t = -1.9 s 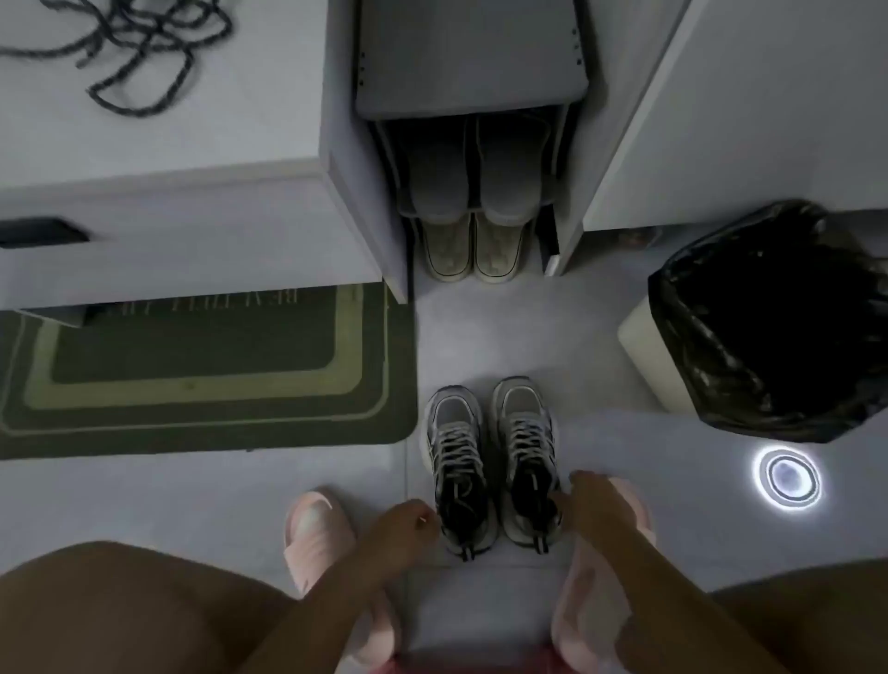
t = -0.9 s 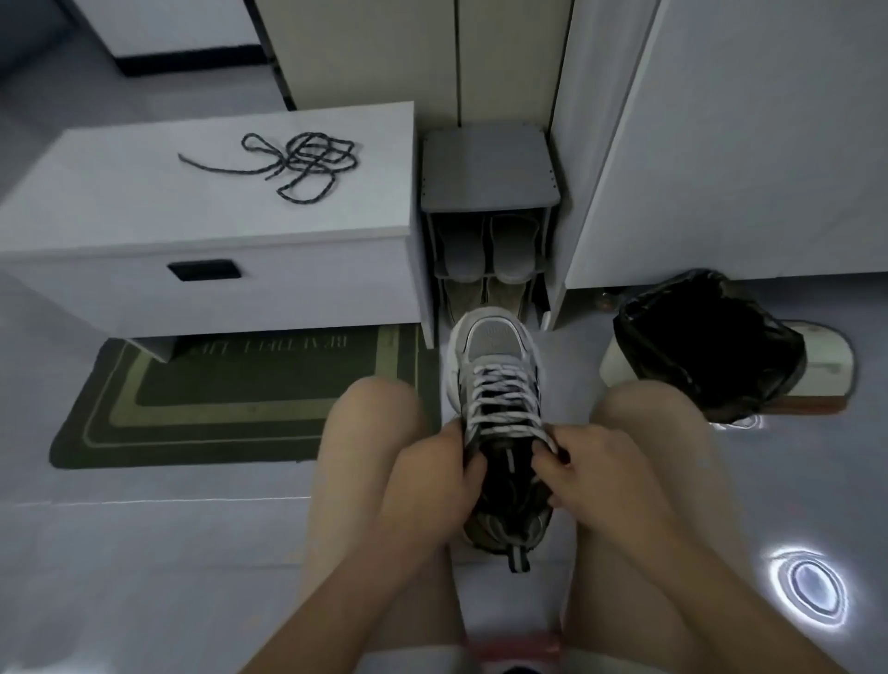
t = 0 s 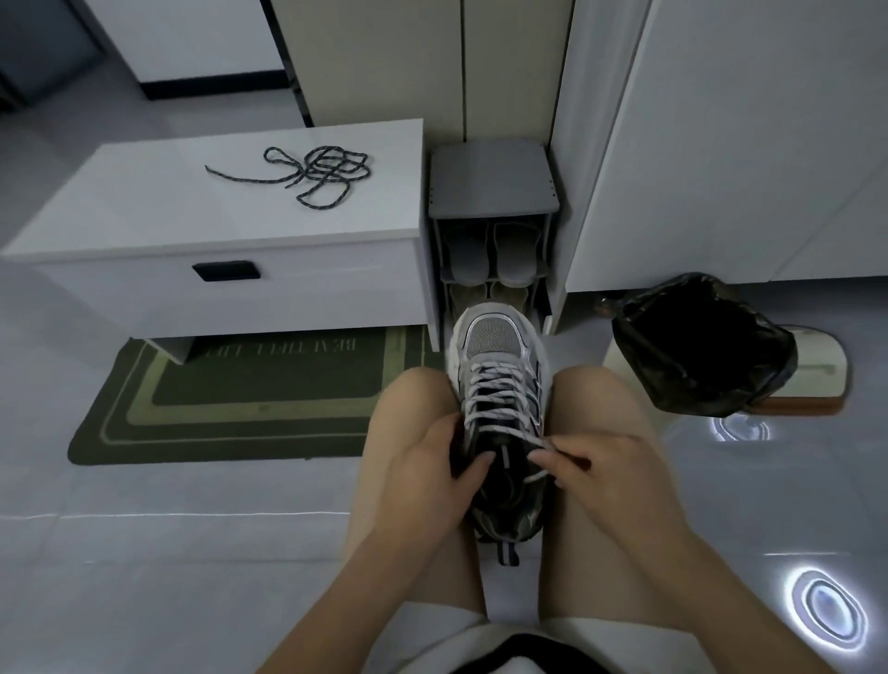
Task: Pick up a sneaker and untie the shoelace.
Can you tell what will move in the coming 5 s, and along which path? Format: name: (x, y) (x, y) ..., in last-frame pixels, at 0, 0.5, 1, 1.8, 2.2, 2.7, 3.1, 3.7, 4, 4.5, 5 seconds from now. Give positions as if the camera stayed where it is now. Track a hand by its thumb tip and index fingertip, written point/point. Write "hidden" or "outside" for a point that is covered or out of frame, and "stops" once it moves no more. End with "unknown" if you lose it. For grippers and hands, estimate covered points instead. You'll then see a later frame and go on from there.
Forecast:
light grey shoelace: (501, 403) (510, 418) (492, 406) (476, 407) (479, 404) (479, 407) (473, 403) (470, 401) (463, 400) (459, 403) (484, 398)
left hand: (492, 443)/(475, 416) (480, 431)/(472, 435) (472, 396)/(455, 409) (414, 382)/(414, 395) (435, 396)/(435, 412) (455, 417)/(457, 426) (409, 393)/(407, 413) (428, 413)/(430, 428) (363, 403)/(373, 414) (312, 419)/(304, 409) (471, 427)/(452, 377)
right hand: (531, 444)/(546, 466) (556, 424)/(581, 479) (508, 457)/(520, 456) (509, 462)/(516, 459) (519, 466)/(523, 462) (509, 464)/(525, 465) (508, 456)/(523, 467) (511, 448)/(522, 450) (502, 447)/(516, 451) (509, 439)/(517, 432) (516, 414)/(524, 421)

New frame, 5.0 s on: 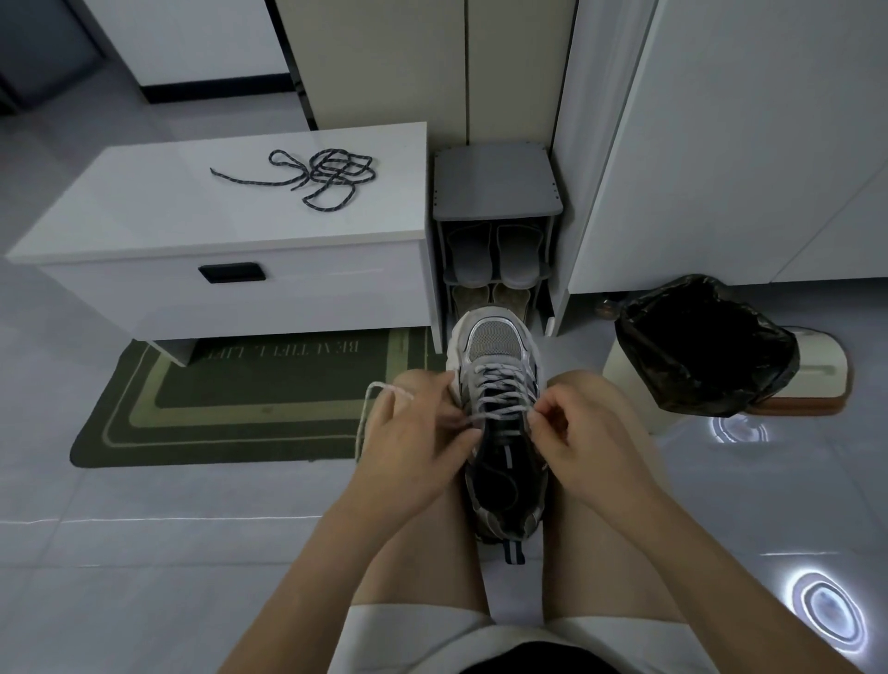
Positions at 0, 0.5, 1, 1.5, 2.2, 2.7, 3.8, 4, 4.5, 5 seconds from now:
light grey shoelace: (494, 397) (501, 400) (504, 402) (504, 401) (515, 398) (513, 396) (514, 396) (512, 395) (511, 395) (498, 395)
left hand: (482, 426)/(462, 377) (498, 440)/(478, 416) (487, 449)/(471, 389) (483, 449)/(470, 390) (480, 452)/(476, 402) (480, 452)/(484, 406) (474, 417)/(480, 418) (481, 408)/(477, 417) (488, 383)/(477, 390) (465, 344)/(463, 368)
right hand: (526, 413)/(534, 420) (514, 433)/(533, 425) (534, 401)/(546, 407) (529, 419)/(540, 424) (589, 373)/(596, 380) (526, 425)/(539, 435) (584, 401)/(594, 402) (505, 464)/(531, 431) (513, 457)/(533, 431) (511, 450)/(527, 429)

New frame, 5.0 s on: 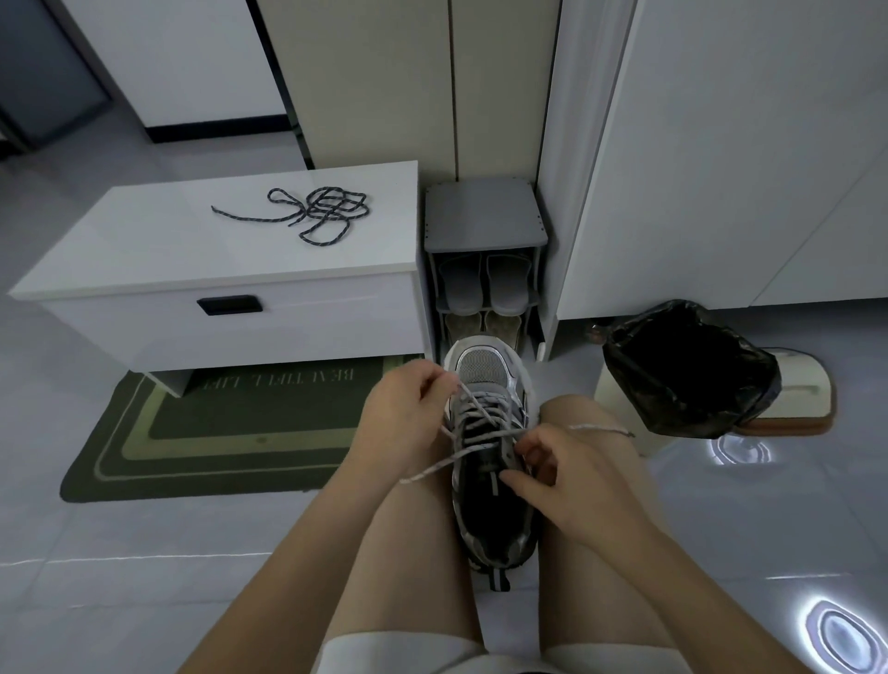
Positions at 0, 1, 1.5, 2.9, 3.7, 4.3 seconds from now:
light grey shoelace: (486, 421) (477, 421) (461, 419) (475, 419) (485, 412) (491, 413)
left hand: (453, 372)/(451, 395) (460, 434)/(451, 451) (368, 365)/(373, 386) (425, 423)/(412, 388) (465, 452)/(464, 459) (480, 456)/(473, 448)
right hand: (499, 474)/(514, 454) (515, 444)/(522, 453) (493, 446)/(497, 446) (507, 431)/(524, 438) (520, 416)/(536, 424) (520, 425)/(534, 444)

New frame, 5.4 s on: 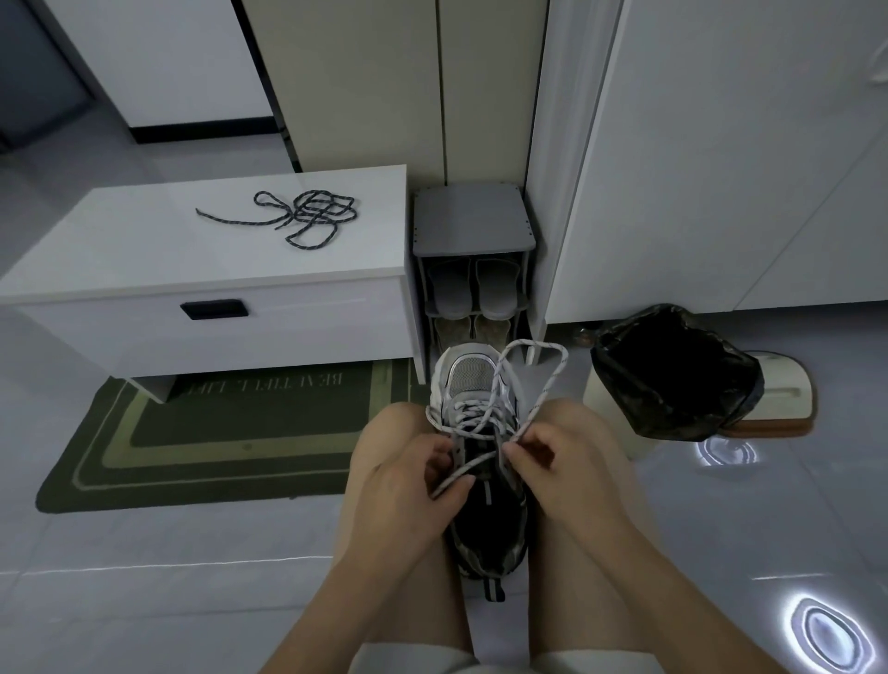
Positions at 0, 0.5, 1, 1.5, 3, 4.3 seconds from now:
light grey shoelace: (495, 414) (496, 413) (497, 411) (491, 411) (474, 424) (489, 408)
left hand: (472, 477)/(460, 449) (473, 479)/(462, 452) (477, 475)/(465, 452) (453, 475)/(450, 457) (459, 453)/(457, 441) (466, 462)/(461, 418)
right hand: (502, 444)/(513, 456) (505, 446)/(516, 453) (556, 406)/(560, 414) (616, 386)/(613, 392) (498, 413)/(509, 413) (530, 383)/(538, 393)

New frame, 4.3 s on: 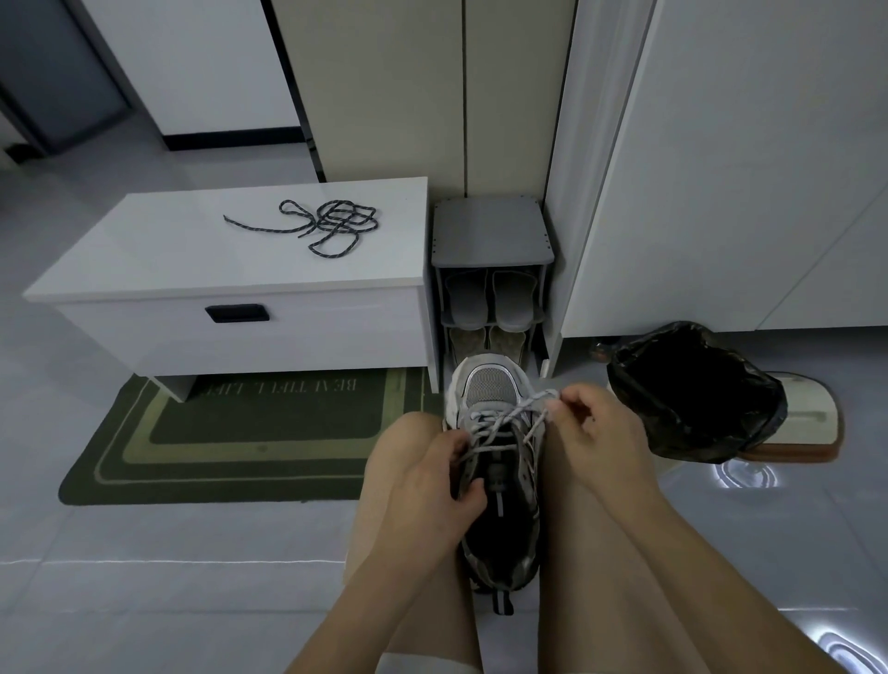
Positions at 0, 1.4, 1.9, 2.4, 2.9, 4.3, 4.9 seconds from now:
left hand: (480, 475)/(476, 431) (483, 514)/(459, 489) (475, 475)/(468, 483) (483, 478)/(480, 483) (475, 459)/(476, 452) (468, 420)/(460, 435) (454, 429)/(454, 441)
right hand: (547, 399)/(555, 409) (556, 401)/(561, 418) (526, 433)/(534, 439) (514, 445)/(527, 454) (600, 390)/(592, 406) (519, 419)/(519, 409) (531, 444)/(540, 440)

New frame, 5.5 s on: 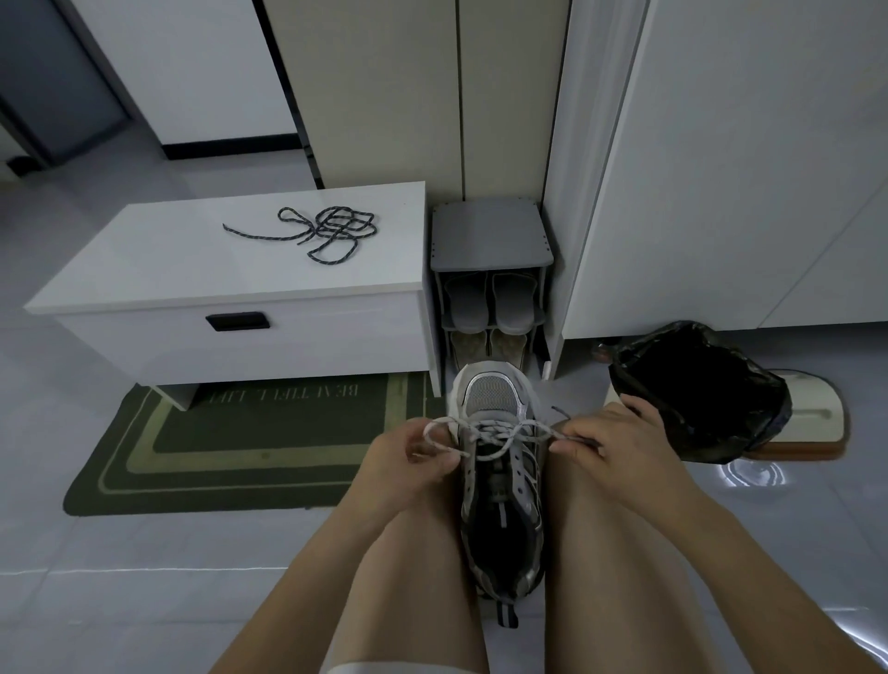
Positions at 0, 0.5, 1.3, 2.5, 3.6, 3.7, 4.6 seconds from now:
light grey shoelace: (488, 435) (483, 434) (483, 434) (486, 435) (464, 428) (463, 427) (476, 432)
left hand: (453, 452)/(453, 439) (338, 347)/(342, 351) (398, 421)/(405, 418) (417, 446)/(417, 429) (445, 450)/(447, 460) (439, 450)/(441, 461) (439, 439)/(436, 454)
right hand: (549, 438)/(566, 445) (551, 447)/(555, 450) (546, 453)/(546, 456) (520, 454)/(531, 452) (478, 471)/(482, 473) (472, 464)/(474, 469) (512, 451)/(520, 454)

